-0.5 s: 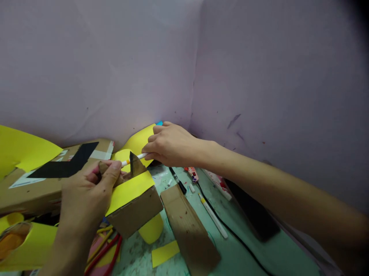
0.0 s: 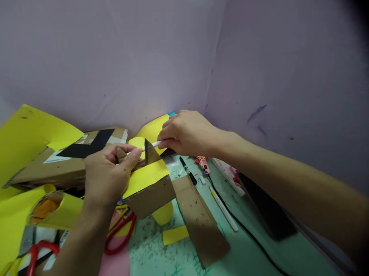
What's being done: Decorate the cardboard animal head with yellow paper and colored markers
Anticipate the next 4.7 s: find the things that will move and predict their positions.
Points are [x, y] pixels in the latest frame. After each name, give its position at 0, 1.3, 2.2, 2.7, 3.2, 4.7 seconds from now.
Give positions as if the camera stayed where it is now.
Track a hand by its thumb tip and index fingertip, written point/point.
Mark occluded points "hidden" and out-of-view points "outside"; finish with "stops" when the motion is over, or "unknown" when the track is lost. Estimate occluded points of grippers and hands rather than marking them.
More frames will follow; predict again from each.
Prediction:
cardboard animal head with yellow paper: [148, 189] [147, 172] [165, 157] [165, 157] [165, 157] [170, 157]
white marker with red tip: [152, 145] [194, 128] [188, 178] [189, 183] [188, 184] [223, 167]
left hand: [140, 151]/[136, 151] [139, 139]/[134, 143] [142, 163]/[145, 161] [179, 202]/[179, 205] [90, 237]/[98, 249] [179, 149]/[151, 136]
right hand: [159, 143]/[167, 145] [192, 125]/[188, 129] [186, 175]/[183, 178] [180, 190]/[179, 186] [186, 185]/[188, 187] [214, 163]/[207, 165]

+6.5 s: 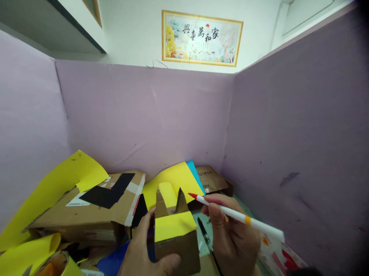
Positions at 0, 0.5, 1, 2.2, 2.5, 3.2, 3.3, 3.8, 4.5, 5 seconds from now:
white marker with red tip: [236, 215] [227, 217] [223, 215] [218, 215] [217, 216] [212, 212] [213, 212] [224, 213] [217, 214] [211, 212]
right hand: [208, 204]/[203, 202] [204, 206]/[199, 201] [202, 206]/[196, 201] [199, 208]/[193, 200] [198, 210]/[192, 204] [194, 209]/[189, 209] [195, 209]/[190, 208] [205, 205]/[199, 198] [198, 209]/[193, 203] [195, 210]/[191, 211]

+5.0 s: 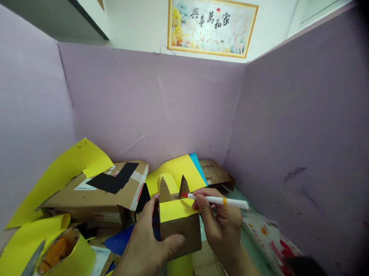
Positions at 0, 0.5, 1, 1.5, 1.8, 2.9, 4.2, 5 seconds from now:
right hand: [199, 197]/[195, 197] [202, 194]/[197, 192] [202, 193]/[198, 187] [203, 193]/[199, 187] [202, 195]/[197, 192] [201, 196]/[196, 195] [200, 197]/[195, 198] [198, 198]/[194, 200]

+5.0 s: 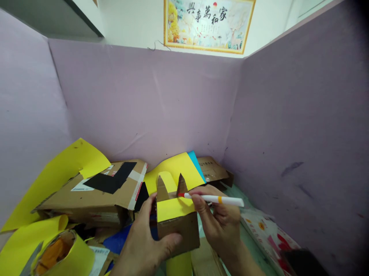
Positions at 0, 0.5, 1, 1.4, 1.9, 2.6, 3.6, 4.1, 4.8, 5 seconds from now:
white marker with red tip: [211, 199] [227, 198] [220, 196] [220, 196] [222, 196] [220, 195] [222, 194] [224, 193] [222, 195] [225, 194]
right hand: [195, 196]/[191, 198] [205, 191]/[202, 185] [201, 190]/[196, 185] [202, 191]/[197, 187] [203, 189]/[198, 186] [202, 191]/[198, 185] [203, 189]/[199, 186] [205, 189]/[201, 188] stops

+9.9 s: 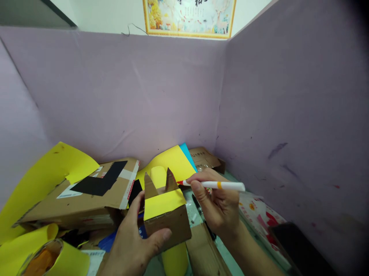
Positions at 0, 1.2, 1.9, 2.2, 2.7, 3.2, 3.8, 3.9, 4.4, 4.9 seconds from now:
white marker with red tip: [210, 185] [207, 184] [218, 181] [208, 183] [207, 183] [206, 184] [205, 184] [209, 184] [206, 189] [201, 191]
right hand: [194, 183]/[187, 186] [192, 183]/[187, 186] [199, 180]/[193, 183] [193, 181]/[188, 185] [193, 182]/[187, 185] [193, 184]/[187, 187] [192, 183]/[187, 188] [193, 183]/[187, 186] [188, 188]/[181, 190] [184, 189]/[179, 191]

